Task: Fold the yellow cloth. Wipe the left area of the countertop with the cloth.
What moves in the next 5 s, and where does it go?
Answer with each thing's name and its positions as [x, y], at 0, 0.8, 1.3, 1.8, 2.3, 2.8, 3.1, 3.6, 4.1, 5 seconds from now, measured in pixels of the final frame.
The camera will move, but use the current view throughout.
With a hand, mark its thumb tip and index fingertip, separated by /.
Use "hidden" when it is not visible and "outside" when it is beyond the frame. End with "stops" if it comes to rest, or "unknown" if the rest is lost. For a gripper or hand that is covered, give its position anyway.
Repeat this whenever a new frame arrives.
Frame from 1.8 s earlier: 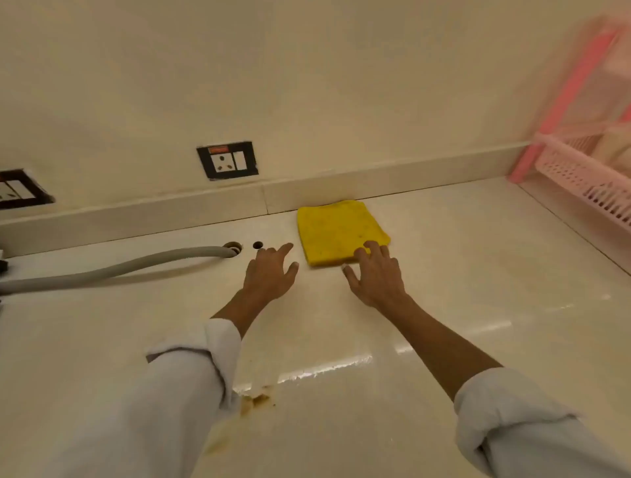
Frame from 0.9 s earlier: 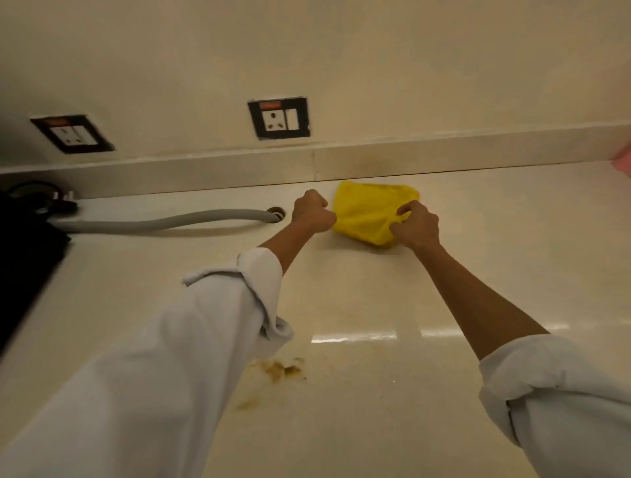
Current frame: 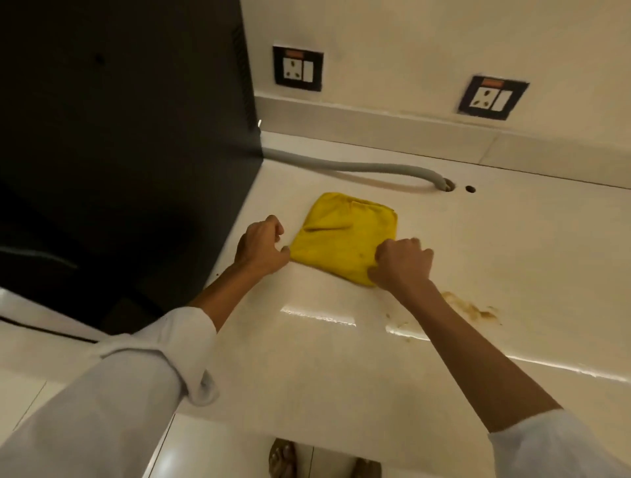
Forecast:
yellow cloth: [346, 237] [354, 220] [303, 227] [353, 248] [293, 271] [351, 367] [416, 325] [394, 240] [342, 316] [515, 329]
left hand: [287, 250]/[280, 236] [253, 238]/[246, 221] [266, 237]/[256, 214] [267, 230]/[260, 210] [273, 232]/[262, 209] [301, 252]/[286, 227] [329, 254]/[312, 229] [327, 238]/[316, 215] [344, 237]/[332, 217] [430, 238]/[407, 220]
right hand: [374, 266]/[382, 258] [323, 214]/[367, 191] [262, 233]/[295, 199] [313, 244]/[350, 217] [246, 280]/[278, 239] [300, 364]/[342, 316] [373, 312]/[410, 284] [354, 231]/[387, 209] [287, 319]/[321, 273] [459, 313]/[497, 287]

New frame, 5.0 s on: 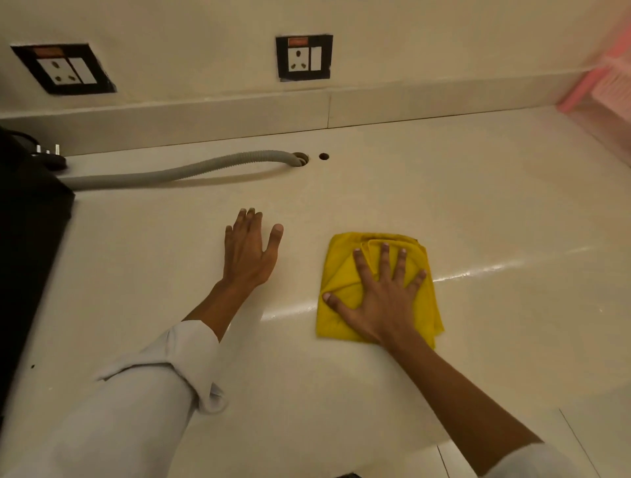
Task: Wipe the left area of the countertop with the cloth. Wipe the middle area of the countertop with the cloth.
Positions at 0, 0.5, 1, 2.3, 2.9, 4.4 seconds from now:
yellow cloth: [379, 289] [334, 197] [310, 258] [453, 218] [375, 203] [488, 179]
left hand: [276, 227]/[257, 213] [280, 214]/[258, 198] [282, 226]/[258, 208] [331, 216]/[301, 200] [330, 210]/[299, 197] [439, 188]/[404, 175]
right hand: [328, 293]/[361, 250] [295, 205]/[316, 171] [267, 280]/[281, 228] [416, 223]/[432, 191] [343, 212]/[356, 179] [460, 182]/[467, 157]

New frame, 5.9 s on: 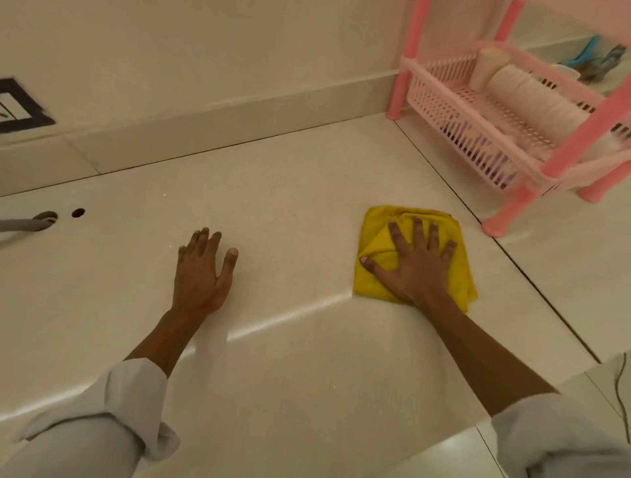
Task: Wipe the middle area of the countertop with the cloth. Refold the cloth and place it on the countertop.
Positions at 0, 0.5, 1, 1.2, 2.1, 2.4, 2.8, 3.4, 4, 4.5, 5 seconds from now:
yellow cloth: [414, 257] [328, 206] [425, 322] [490, 312] [273, 310] [271, 309] [275, 307] [241, 289] [132, 186] [141, 201] [143, 201]
left hand: [232, 250]/[216, 234] [239, 240]/[220, 223] [286, 248]/[268, 230] [293, 249]/[275, 230] [236, 309]/[219, 259] [249, 308]/[232, 288] [218, 268]/[198, 276] [182, 263]/[181, 272] [71, 153]/[55, 152] [128, 228]/[124, 220] [118, 230]/[119, 210]
right hand: [366, 257]/[396, 223] [285, 214]/[311, 182] [372, 324]/[413, 275] [443, 304]/[478, 268] [260, 305]/[293, 250] [296, 306]/[301, 284] [299, 263]/[319, 238] [270, 236]/[272, 230] [157, 140]/[173, 133] [165, 216]/[178, 204] [161, 222]/[178, 209]

